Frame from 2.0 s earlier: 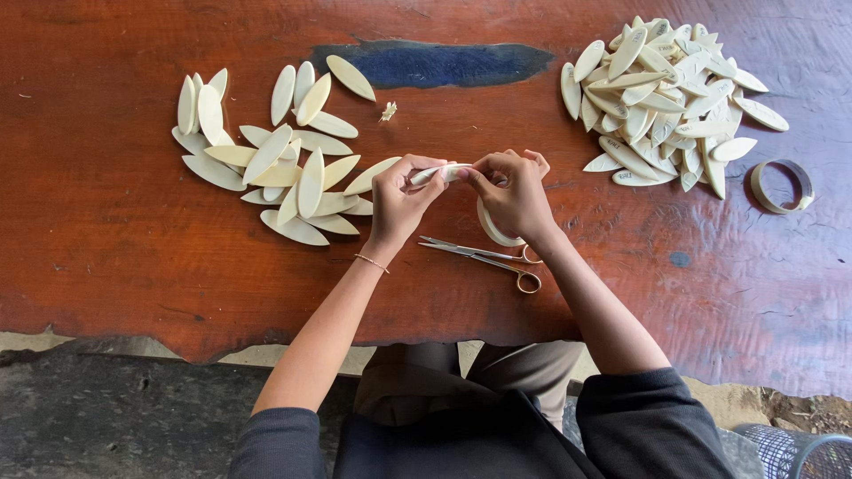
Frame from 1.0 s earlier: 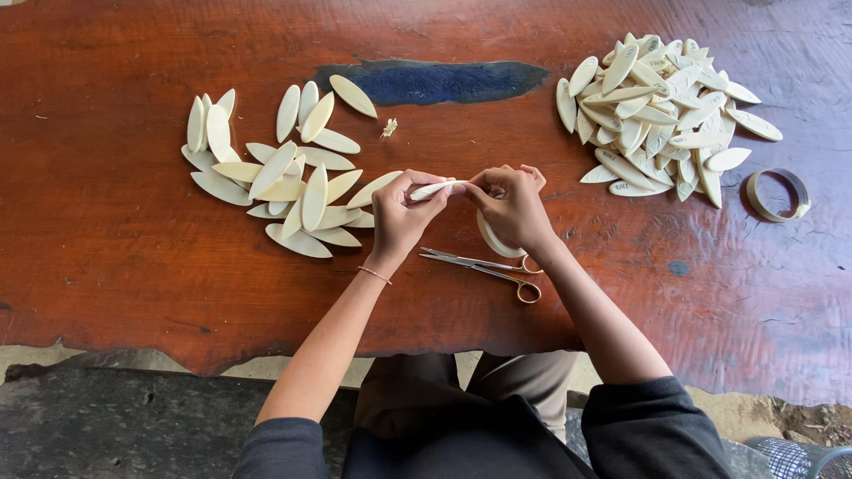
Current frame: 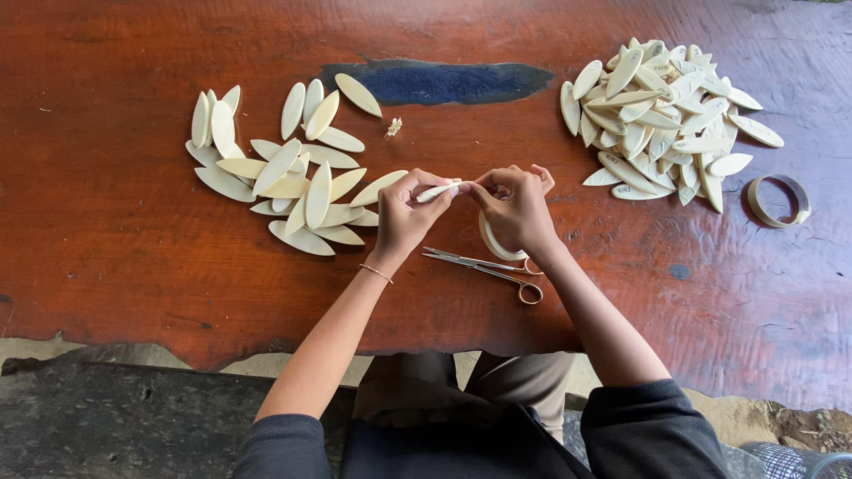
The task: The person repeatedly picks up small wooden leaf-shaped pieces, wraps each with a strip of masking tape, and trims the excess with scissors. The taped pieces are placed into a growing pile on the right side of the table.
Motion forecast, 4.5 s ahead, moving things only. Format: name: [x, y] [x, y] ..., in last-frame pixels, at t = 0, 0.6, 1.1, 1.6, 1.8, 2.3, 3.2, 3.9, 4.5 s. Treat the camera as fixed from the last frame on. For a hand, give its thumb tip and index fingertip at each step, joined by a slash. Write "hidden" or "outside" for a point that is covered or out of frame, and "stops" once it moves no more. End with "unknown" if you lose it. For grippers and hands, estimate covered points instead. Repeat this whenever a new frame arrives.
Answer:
white masking tape roll: [502, 232] [502, 231] [504, 233] [493, 230] [496, 230] [497, 230] [499, 228] [486, 223] [487, 194]
right hand: [461, 188]/[468, 193] [465, 189]/[470, 176] [468, 193]/[471, 182] [462, 200]/[464, 182] [461, 197]/[466, 181] [466, 194]/[465, 183] [464, 193]/[465, 184] [466, 219]/[480, 195] [481, 220]/[484, 212]

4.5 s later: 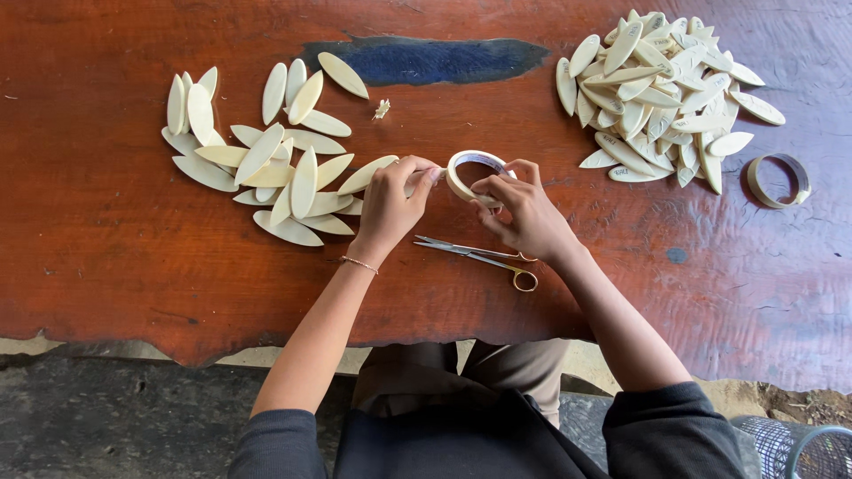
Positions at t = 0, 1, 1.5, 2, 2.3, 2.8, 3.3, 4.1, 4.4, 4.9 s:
leaf-shaped wooden piece: [418, 180] [418, 195] hidden hidden hidden hidden [418, 218] [425, 197] stops
white masking tape roll: [479, 178] [499, 195] [542, 177] stops
gold-handled steel scissors: [486, 257] [486, 257] [486, 257] [486, 257] [491, 261] [523, 282] [501, 266] [468, 254] stops
left hand: [436, 172]/[441, 174] [439, 193]/[442, 194] [439, 200]/[446, 196] [444, 203]/[445, 199] [443, 202]/[447, 199] [442, 201]/[446, 199] [442, 198]/[446, 189] [441, 191]/[446, 187] stops
right hand: [474, 206]/[477, 198] [504, 212]/[493, 209] [520, 208]/[527, 194] [529, 289]/[521, 263] [527, 288]/[523, 265] [553, 320]/[544, 304] [506, 296]/[503, 312] [466, 287]/[459, 298] [471, 286]/[466, 296] [473, 288]/[468, 297]

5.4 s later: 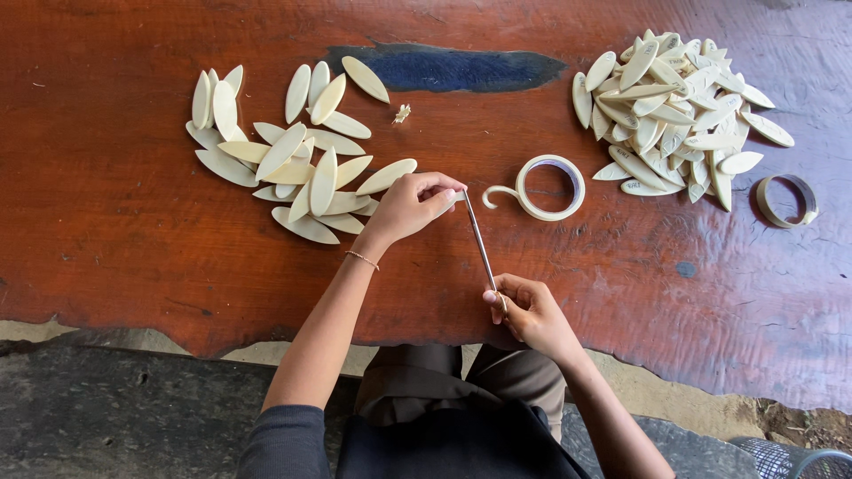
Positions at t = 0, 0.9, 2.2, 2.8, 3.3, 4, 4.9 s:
leaf-shaped wooden piece: [445, 201] [429, 201] [461, 198] [463, 189] [460, 194] [460, 196] [445, 173]
left hand: [450, 196]/[462, 192] [452, 173]/[453, 167] [453, 178]/[451, 168] [466, 201]/[465, 186] [463, 190]/[458, 193] [465, 189]/[463, 188] [428, 157]/[438, 154]
right hand: [486, 292]/[480, 299] [520, 302]/[518, 289] [470, 225]/[471, 215] [475, 211]/[474, 208] [470, 214]/[470, 213] [478, 207]/[472, 207] [516, 200]/[497, 193]

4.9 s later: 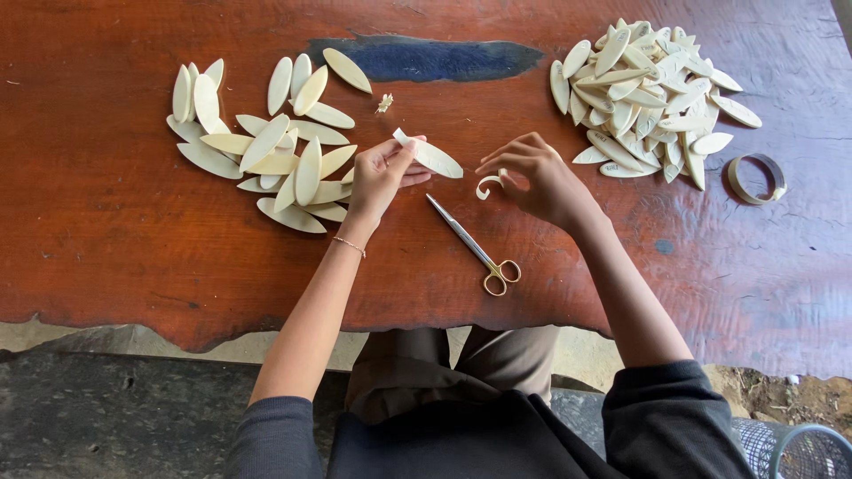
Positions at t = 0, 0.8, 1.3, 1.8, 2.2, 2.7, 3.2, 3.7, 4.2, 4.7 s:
leaf-shaped wooden piece: [431, 157] [446, 175] [453, 191] [432, 188] [429, 188] [440, 175] [449, 177] [461, 180] [464, 180] [458, 176]
white masking tape roll: [530, 174] [515, 183] [516, 181] [521, 179] [519, 179] [511, 189] [504, 199] stops
left hand: [414, 141]/[424, 138] [440, 166]/[444, 151] [451, 173]/[455, 171] [440, 167]/[446, 172] [455, 186]/[456, 183] [448, 164]/[461, 172] [451, 157]/[455, 150] [458, 168]/[465, 158] [457, 169]/[465, 161] [452, 163]/[455, 158]
right hand: [501, 179]/[483, 173] [462, 178]/[464, 173] [463, 180]/[470, 179] [466, 180]/[471, 179] [466, 171]/[469, 179] [474, 173]/[474, 172] [464, 173]/[466, 175] [466, 167]/[470, 168] [465, 169]/[471, 173] [457, 176]/[462, 169]

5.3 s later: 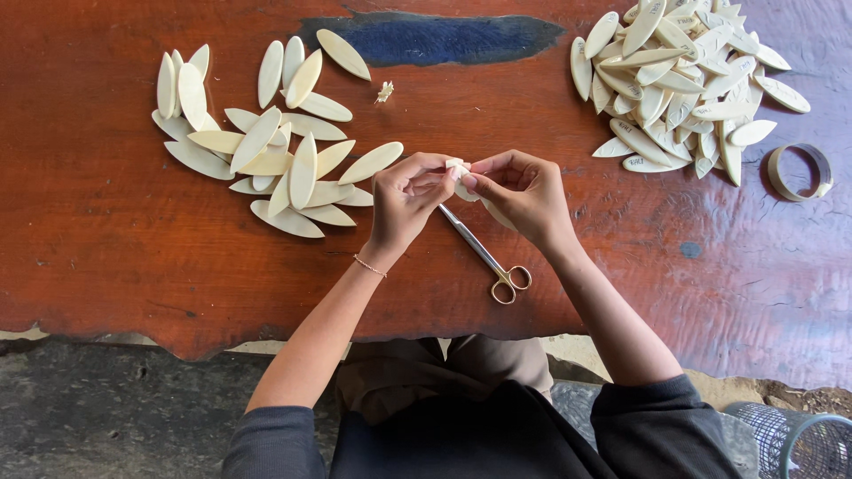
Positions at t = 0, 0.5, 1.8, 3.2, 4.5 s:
white masking tape roll: [510, 202] [511, 203] [510, 208] [512, 204] [498, 231]

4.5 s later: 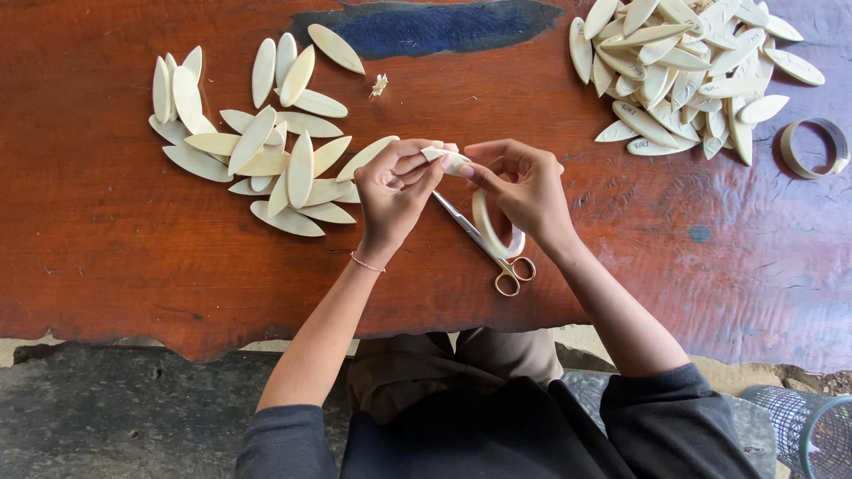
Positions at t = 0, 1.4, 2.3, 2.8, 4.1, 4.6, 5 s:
leaf-shaped wooden piece: [449, 161] [451, 165] [442, 160] [446, 162] [449, 156] [448, 155] [426, 149]
white masking tape roll: [499, 224] [495, 225] [494, 215] [497, 216] [485, 222] [486, 222] [474, 213]
left hand: [453, 158]/[443, 144] [450, 154]/[458, 149] [447, 157]/[448, 146] [453, 158]/[453, 150] [461, 167]/[454, 160] [460, 167]/[455, 160] [450, 162]/[443, 142]

